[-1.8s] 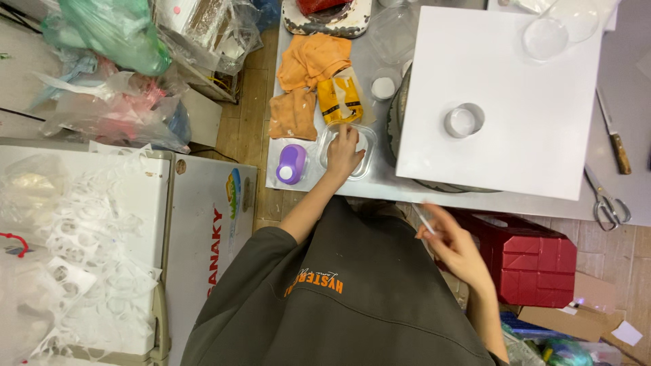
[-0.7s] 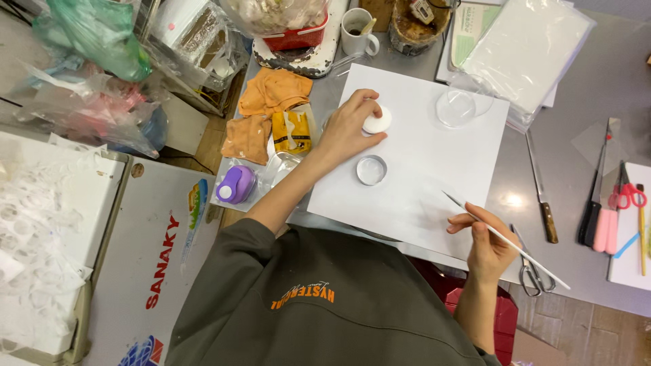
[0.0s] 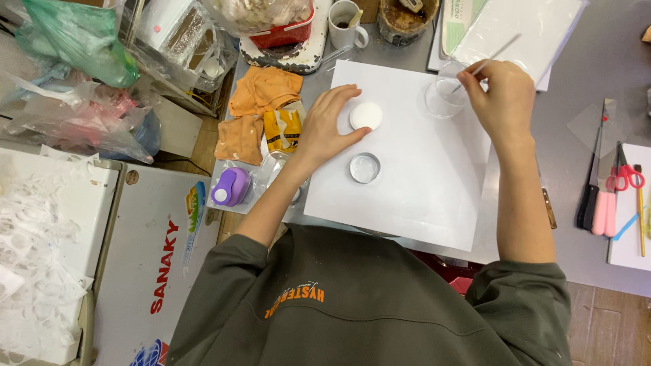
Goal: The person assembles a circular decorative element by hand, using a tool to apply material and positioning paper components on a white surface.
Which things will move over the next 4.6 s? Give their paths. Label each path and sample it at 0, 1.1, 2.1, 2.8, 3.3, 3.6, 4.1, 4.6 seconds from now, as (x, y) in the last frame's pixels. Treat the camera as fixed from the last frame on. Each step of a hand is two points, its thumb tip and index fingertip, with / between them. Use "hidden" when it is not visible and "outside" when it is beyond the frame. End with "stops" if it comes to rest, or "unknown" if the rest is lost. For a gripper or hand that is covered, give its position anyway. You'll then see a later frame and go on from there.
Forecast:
thin white paintbrush: (486, 62) (388, 146) (439, 167) (409, 165) (406, 165) (404, 164) (401, 162) (395, 163)
stack of large white paper discs: (366, 116) hidden hidden (344, 96) stops
round metal ring mold: (364, 168) (364, 168) (364, 168) (364, 168) (364, 168) (364, 168) (364, 168) (359, 140)
left hand: (366, 131)/(356, 93) (364, 109)/(373, 66) (368, 141)/(368, 93) (353, 156)/(348, 144) (352, 153)/(338, 147) (352, 152)/(338, 145) (353, 153)/(339, 145) (361, 155)/(354, 152)
right hand: (464, 74)/(468, 78) (366, 156)/(375, 126) (411, 144)/(419, 145) (376, 154)/(398, 154) (375, 154)/(396, 153) (374, 152)/(395, 153) (372, 151)/(393, 152) (371, 157)/(384, 154)

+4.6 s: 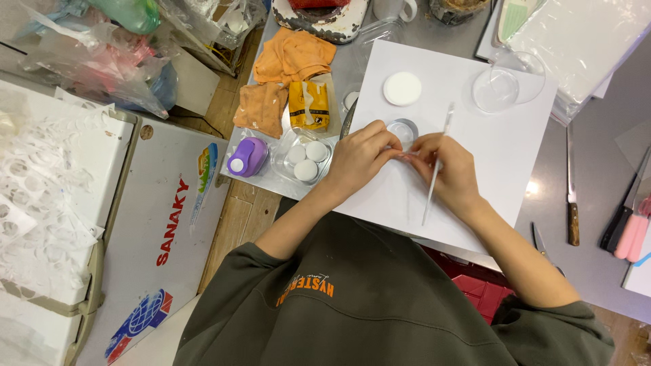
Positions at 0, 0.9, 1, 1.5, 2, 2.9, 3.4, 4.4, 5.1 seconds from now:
thin white paintbrush: (437, 165) (433, 153) (440, 155) (452, 155) (494, 140) (444, 155) (445, 155) (427, 148) (435, 149)
white paper disc: hidden hidden hidden hidden (450, 124) (400, 145) stops
left hand: (401, 151)/(393, 147) (397, 118)/(388, 102) (397, 105)/(394, 68) (399, 106)/(402, 68) (436, 149)/(422, 107) (392, 138)/(380, 143) (394, 138)/(380, 144) (394, 147)/(388, 137) (390, 112)/(392, 65)
right hand: (411, 155)/(427, 153) (418, 154)/(427, 152) (424, 152)/(433, 150) (431, 148)/(445, 148) (460, 118)/(493, 124) (414, 139)/(442, 144) (417, 136)/(444, 142) (421, 140)/(426, 145) (419, 151)/(429, 147)

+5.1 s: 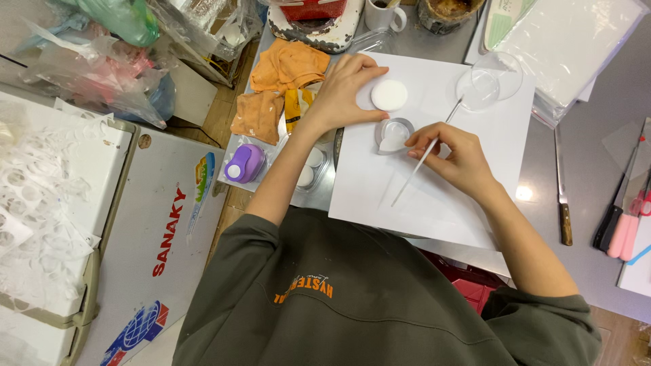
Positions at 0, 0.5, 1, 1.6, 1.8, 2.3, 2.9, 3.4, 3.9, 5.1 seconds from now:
thin white paintbrush: (427, 151) (441, 146) (438, 133) (479, 136) (483, 155) (456, 164) (433, 174) (427, 163) stops
white paper disc: hidden hidden (403, 93) (444, 110) (449, 128) (423, 149) (402, 162) stops
left hand: (383, 117)/(384, 72) (387, 110)/(395, 70) (397, 114)/(407, 75) (391, 85)/(400, 65) (397, 127)/(389, 116) (391, 159)/(386, 150) (380, 167)/(380, 156) (380, 169)/(378, 158) (379, 168)/(376, 157) (397, 167)/(391, 160)
right hand: (411, 154)/(421, 149) (422, 142)/(435, 141) (425, 128)/(439, 125) (455, 114)/(477, 124) (460, 134)/(482, 142) (435, 152)/(448, 149) (412, 165)/(412, 159) (402, 158)/(425, 160) (402, 159)/(425, 161) (410, 161)/(410, 154)

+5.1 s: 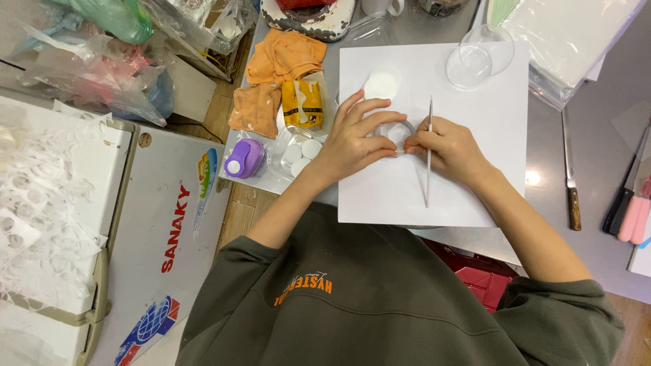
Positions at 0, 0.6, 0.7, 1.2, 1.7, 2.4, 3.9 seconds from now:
thin white paintbrush: (428, 153) (524, 16) (512, 15) (552, 74) (466, 134) (467, 131) (519, 93)
left hand: (396, 159)/(390, 152) (393, 157)/(384, 155) (393, 157)/(384, 155) (392, 157)/(383, 155) (392, 159)/(385, 155) (391, 159)/(384, 156) (385, 166)/(380, 163)
right hand: (409, 152)/(409, 145) (496, 25)/(496, 30) (472, 31)/(479, 36) (493, 69)/(487, 86) (420, 137)/(421, 144) (423, 135)/(420, 144) (472, 64)/(457, 66)

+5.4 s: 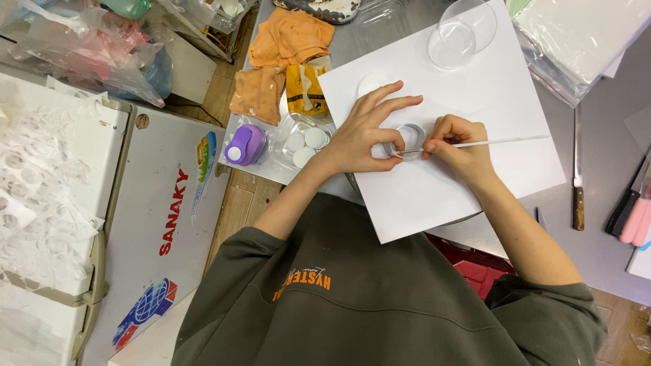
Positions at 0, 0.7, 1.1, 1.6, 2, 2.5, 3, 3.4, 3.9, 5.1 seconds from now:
thin white paintbrush: (473, 143) (477, 141) (480, 141) (452, 154) (445, 158) (453, 140) (451, 158) (474, 139) (489, 171) (450, 177)
white paper disc: hidden hidden hidden hidden hidden hidden hidden (398, 90) (436, 162) (410, 161)
left hand: (396, 159)/(389, 154) (397, 160)/(388, 155) (395, 160)/(389, 154) (404, 165)/(396, 152) (406, 154)/(398, 150) (383, 123)/(382, 112) (389, 100)/(380, 59) (404, 87)/(398, 72) (403, 177)/(398, 156) (406, 160)/(387, 164)
right hand: (425, 143)/(435, 147) (430, 140)/(440, 148) (457, 131)/(451, 125) (424, 153)/(434, 152) (414, 153)/(435, 152) (429, 144)/(440, 138) (426, 151)/(438, 144) (442, 129)/(467, 125) (460, 146)/(486, 152) (422, 158)/(450, 164)

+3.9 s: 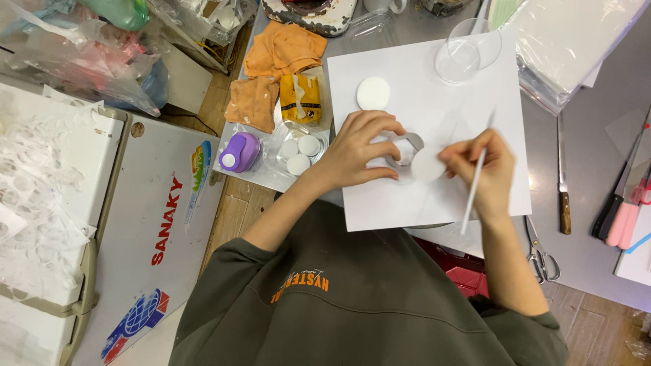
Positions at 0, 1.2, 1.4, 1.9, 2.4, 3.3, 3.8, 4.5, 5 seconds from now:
thin white paintbrush: (478, 173) (441, 179) (441, 179) (441, 179) (439, 179) (443, 169) (434, 178) (437, 172) (559, 41)
white paper disc: (427, 165) (402, 164) (401, 164) (400, 165) (400, 165) (401, 165) (404, 163) (402, 165) hidden
left hand: (396, 179)/(391, 159) (399, 163)/(380, 167) (398, 164)/(379, 168) (396, 165)/(379, 169) (396, 162)/(379, 167) (400, 170)/(392, 162) (398, 170)/(394, 159) (394, 166)/(388, 161) (394, 165)/(385, 164)
right hand: (450, 149)/(475, 155) (414, 161)/(441, 167) (414, 161)/(440, 167) (412, 163)/(439, 169) (411, 163)/(437, 168) (409, 163)/(436, 166) (416, 165)/(427, 173) (416, 163)/(431, 166) (521, 27)/(510, 22)

